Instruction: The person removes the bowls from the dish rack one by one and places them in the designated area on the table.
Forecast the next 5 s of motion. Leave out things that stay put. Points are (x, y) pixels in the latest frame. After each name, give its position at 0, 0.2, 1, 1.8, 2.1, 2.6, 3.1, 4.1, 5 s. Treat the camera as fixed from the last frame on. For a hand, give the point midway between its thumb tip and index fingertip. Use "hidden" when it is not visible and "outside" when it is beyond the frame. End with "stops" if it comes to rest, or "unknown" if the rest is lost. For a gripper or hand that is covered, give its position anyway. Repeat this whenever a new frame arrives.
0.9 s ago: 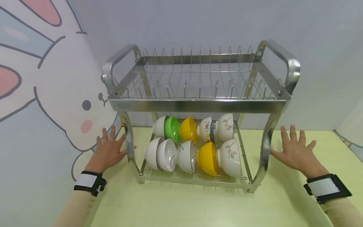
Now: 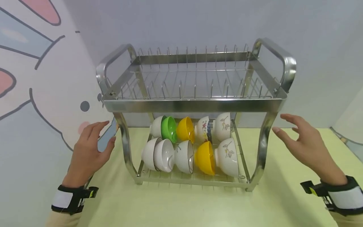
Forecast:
white bowl with dark speckled rim: (149, 153) (149, 153) (149, 153) (152, 148) (155, 148) (159, 149) (160, 150) (160, 148) (158, 140)
left hand: (112, 132) (109, 137) (154, 155) (152, 144) (156, 144) (157, 143) (161, 143) (161, 143) (160, 136)
right hand: (270, 123) (267, 127) (253, 138) (248, 143) stops

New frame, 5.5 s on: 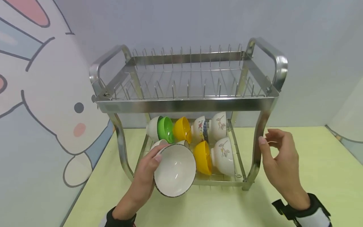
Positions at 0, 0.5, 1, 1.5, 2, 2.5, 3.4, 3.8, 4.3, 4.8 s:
white bowl with dark speckled rim: (175, 170) (194, 183) (199, 193) (203, 196) (203, 197) (221, 183) (295, 143) (287, 134) (281, 135) (274, 138)
plain white bowl: (158, 144) (158, 144) (158, 144) (158, 144) (158, 144) (158, 144) (158, 144) (158, 150) stops
left hand: (166, 150) (184, 161) (193, 173) (193, 176) (196, 181) (183, 161) (155, 142) (157, 143) (159, 146) (162, 147)
right hand: (258, 136) (233, 162) (210, 177) (209, 182) (211, 189) (234, 176) (315, 146) (299, 137) (289, 137) (281, 140)

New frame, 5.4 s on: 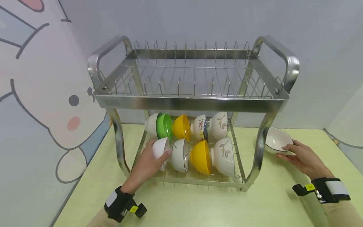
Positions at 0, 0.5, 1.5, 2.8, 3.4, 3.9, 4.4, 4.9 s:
plain white bowl: (162, 151) (158, 148) (155, 145) (186, 176) (202, 197) (205, 201) (219, 193) (256, 174)
left hand: (162, 145) (161, 145) (157, 143) (175, 160) (188, 174) (195, 184) (185, 166) (173, 153)
right hand: (278, 142) (277, 142) (280, 141) (264, 150) (212, 180) (207, 193) (223, 183) (255, 169)

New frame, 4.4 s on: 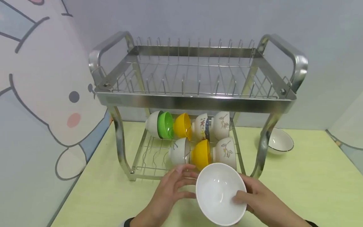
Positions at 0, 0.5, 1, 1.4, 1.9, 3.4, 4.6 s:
plain white bowl: (221, 194) (261, 177) (302, 156) (334, 140) (315, 134) (287, 138) (283, 139)
left hand: (187, 165) (174, 153) (176, 146) (176, 145) (177, 145) (185, 149) (178, 147)
right hand: (224, 184) (258, 170) unknown

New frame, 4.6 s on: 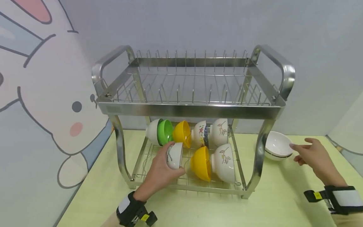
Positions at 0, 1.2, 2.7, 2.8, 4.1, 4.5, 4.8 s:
white bowl with brown rim and leaf pattern: (175, 156) (186, 176) (212, 206) (213, 206) (269, 192) (302, 173) (326, 148)
left hand: (177, 153) (184, 165) (203, 197) (202, 198) (192, 153) (194, 147) (197, 150)
right hand: (292, 140) (277, 162) (215, 195) (215, 197) (269, 184) (302, 166) (322, 153)

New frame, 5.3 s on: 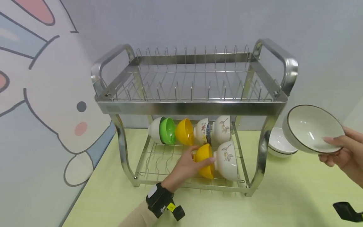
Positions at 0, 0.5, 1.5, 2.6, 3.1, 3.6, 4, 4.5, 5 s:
white bowl with brown rim and leaf pattern: (313, 129) (298, 131) (284, 137) stops
yellow bowl: (205, 160) (205, 159) (205, 158) (206, 157) (201, 153) (195, 154) (204, 167) (214, 184) (217, 190)
left hand: (202, 150) (206, 152) (207, 153) (206, 154) (202, 150) (194, 148) (198, 155) (207, 169) (207, 175)
right hand: (315, 130) (299, 132) (287, 133) (309, 129) (297, 130) unknown

